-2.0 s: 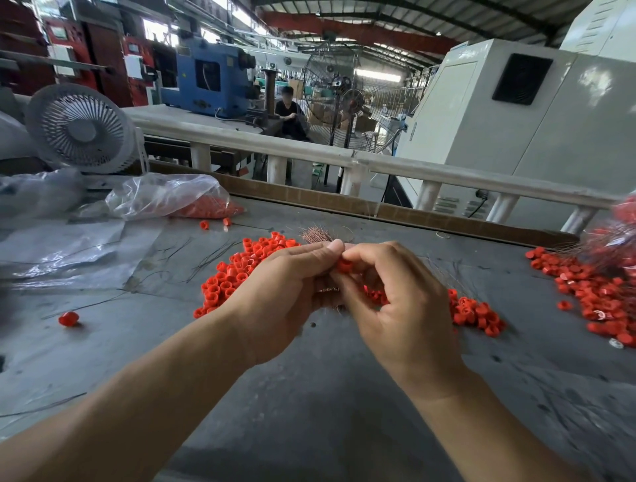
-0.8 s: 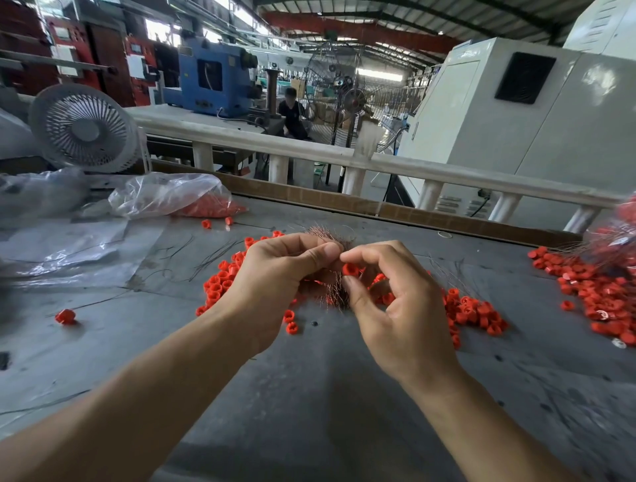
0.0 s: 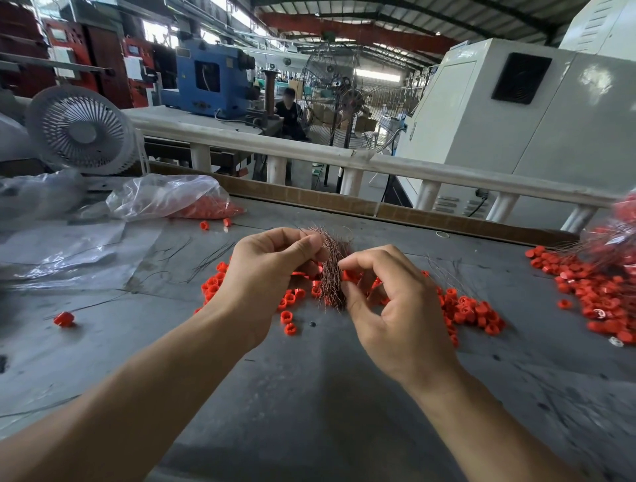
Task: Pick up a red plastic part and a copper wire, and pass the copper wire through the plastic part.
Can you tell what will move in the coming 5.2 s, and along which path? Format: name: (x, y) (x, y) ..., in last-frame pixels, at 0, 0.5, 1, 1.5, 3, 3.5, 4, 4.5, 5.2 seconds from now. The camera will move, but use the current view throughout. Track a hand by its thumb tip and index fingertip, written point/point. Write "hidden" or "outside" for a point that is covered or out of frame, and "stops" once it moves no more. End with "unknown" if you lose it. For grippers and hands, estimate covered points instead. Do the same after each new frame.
red plastic cap: (349, 275) (352, 273) (431, 265) hidden hidden hidden hidden hidden hidden
thin copper wire: (333, 256) (334, 255) (424, 238) (460, 277) hidden hidden hidden hidden hidden
left hand: (316, 241)/(319, 251) (312, 241)/(320, 250) (314, 247)/(323, 253) (315, 259)/(327, 266) (330, 281)/(339, 286) (336, 285)/(343, 291) (335, 291)/(345, 292) (332, 292)/(343, 293) (338, 282)/(348, 283)
right hand: (346, 283)/(342, 267) (350, 280)/(346, 265) (428, 265)/(430, 258) (478, 297)/(475, 289) (352, 297)/(356, 297) (354, 290)/(358, 297) (343, 284)/(349, 291) (339, 286)/(344, 294) (355, 275)/(348, 271)

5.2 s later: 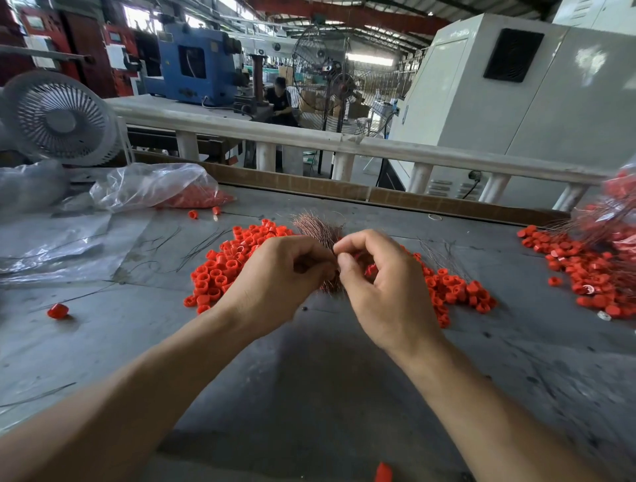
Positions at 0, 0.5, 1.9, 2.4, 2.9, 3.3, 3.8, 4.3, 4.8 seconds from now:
red plastic cap: (277, 303) (277, 303) (277, 303) (277, 303) (283, 286) (319, 231) (326, 231) (334, 237) (336, 236)
thin copper wire: (335, 256) (334, 253) (332, 244) (361, 233) (373, 233) (353, 232) (345, 238) (343, 242) (343, 243)
left hand: (327, 266)/(337, 267) (326, 256)/(333, 256) (310, 233)/(312, 249) (287, 286)/(292, 284) (282, 293)/(290, 287) (324, 250)/(323, 229) (326, 250)/(336, 227) (329, 252)/(347, 229) (328, 250)/(339, 234)
right hand: (344, 258)/(336, 254) (333, 260)/(337, 266) (345, 252)/(346, 262) (381, 234)/(380, 243) (392, 229)/(389, 237) (367, 235)/(363, 240) (356, 240)/(353, 243) (349, 245)/(346, 248) (347, 245)/(343, 249)

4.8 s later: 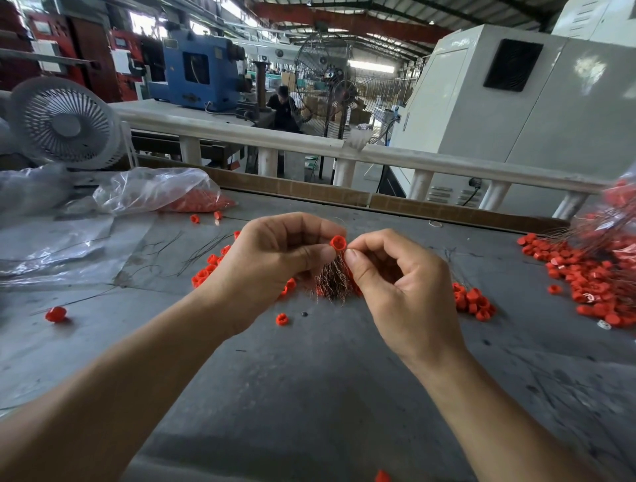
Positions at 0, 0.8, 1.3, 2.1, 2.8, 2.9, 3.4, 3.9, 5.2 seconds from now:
red plastic cap: (338, 242) (342, 241) (341, 241) (340, 245) (340, 247) (340, 246) (337, 243) (337, 249) (318, 226)
thin copper wire: (345, 249) (350, 248) (349, 248) (346, 253) (344, 255) (344, 255) (340, 262) (341, 267) (331, 244)
left hand: (330, 257)/(341, 241) (331, 252)/(345, 239) (331, 249)/(345, 235) (330, 252)/(346, 236) (326, 253)/(343, 237) (325, 254)/(343, 239) (325, 250)/(341, 236) (323, 255)/(343, 241) (309, 231)/(320, 228)

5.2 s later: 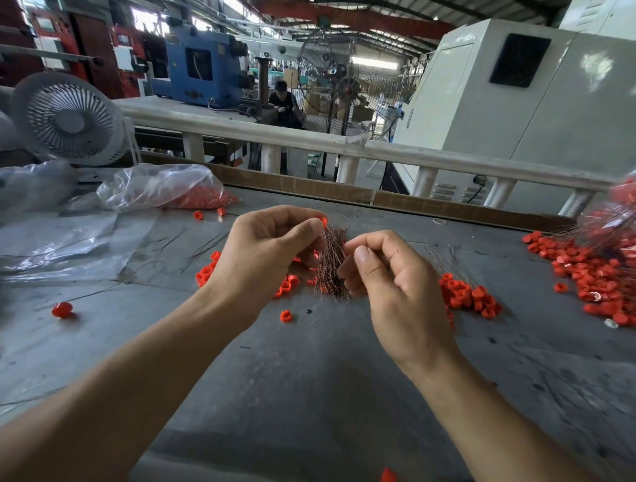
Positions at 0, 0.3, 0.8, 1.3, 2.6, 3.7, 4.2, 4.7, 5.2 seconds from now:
red plastic cap: (323, 222) (331, 234) (340, 241) (313, 218) (349, 247) (340, 237) (346, 240) (340, 233) (339, 229)
thin copper wire: (336, 241) (342, 253) (350, 273) (332, 236) (352, 259) (349, 249) (352, 251) (349, 255) (348, 246)
left hand: (314, 227)/(325, 224) (324, 236)/(333, 243) (329, 245)/(346, 256) (309, 223)/(311, 224) (341, 259)/(355, 242) (341, 254)/(347, 227) (334, 245)/(351, 227) (332, 244)/(345, 231) (332, 235)/(344, 227)
right hand: (361, 249)/(344, 251) (387, 235)/(362, 236) (391, 233)/(358, 230) (380, 240)/(359, 241) (356, 251)/(354, 242) (353, 248)/(349, 252) (355, 247)/(351, 253) (372, 245)/(356, 243) (357, 251)/(349, 233)

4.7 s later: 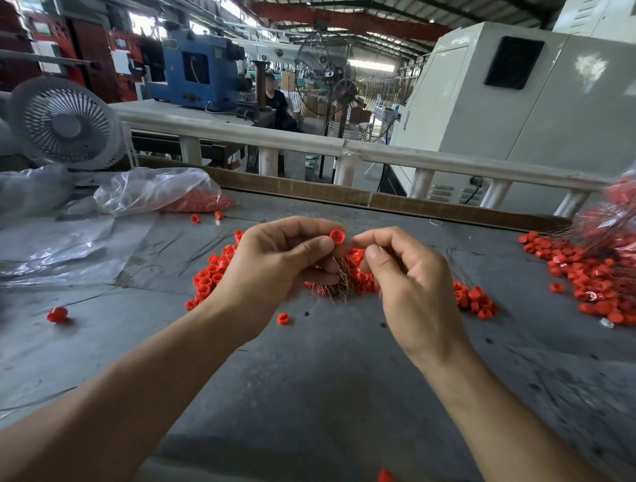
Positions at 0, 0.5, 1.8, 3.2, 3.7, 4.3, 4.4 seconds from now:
red plastic cap: (337, 236) (335, 232) (327, 230) (348, 246) stops
left hand: (329, 247)/(342, 233) (329, 238)/(341, 229) (323, 235)/(330, 230) (344, 254)/(351, 245) (341, 250)/(347, 248) (340, 247)/(350, 252) (337, 240)/(353, 252)
right hand: (368, 248)/(352, 246) (354, 254)/(346, 235) (387, 299)/(395, 297) (355, 255)/(351, 249) (350, 255)/(348, 241) (354, 248)/(353, 244) (357, 247)/(355, 247)

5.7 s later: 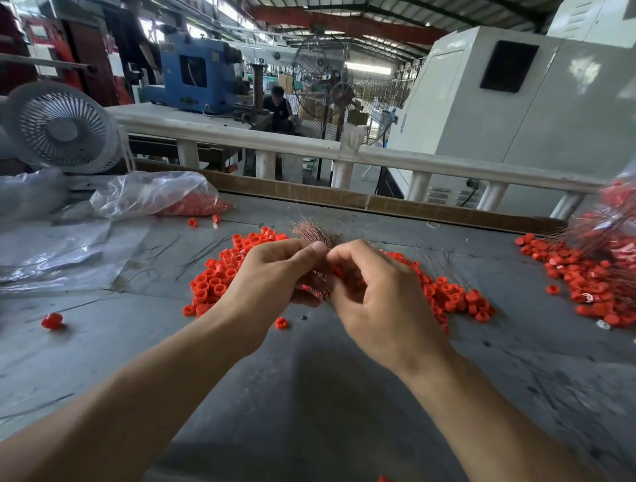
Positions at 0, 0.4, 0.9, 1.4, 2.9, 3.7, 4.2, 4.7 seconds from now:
red plastic cap: (336, 269) (375, 256) hidden hidden hidden hidden hidden hidden
thin copper wire: (328, 258) (349, 251) (446, 262) hidden hidden hidden hidden hidden
thin copper wire: hidden hidden hidden hidden (335, 263) (324, 255) (333, 264) (341, 254)
red plastic cap: hidden hidden hidden hidden hidden (280, 293) (285, 291) (322, 261)
left hand: (319, 246)/(332, 267) (312, 252)/(321, 263) (306, 255)/(311, 268) (313, 281)/(309, 285) (329, 270)/(333, 268) (299, 247)/(296, 253) (289, 292)/(283, 287) (321, 272)/(323, 253)
right hand: (330, 277)/(328, 262) (369, 257)/(369, 251) (464, 280)/(460, 274) (339, 300)/(352, 288) (340, 274)/(330, 264) (345, 266)/(343, 271) (346, 271)/(344, 281) (352, 259)/(349, 264)

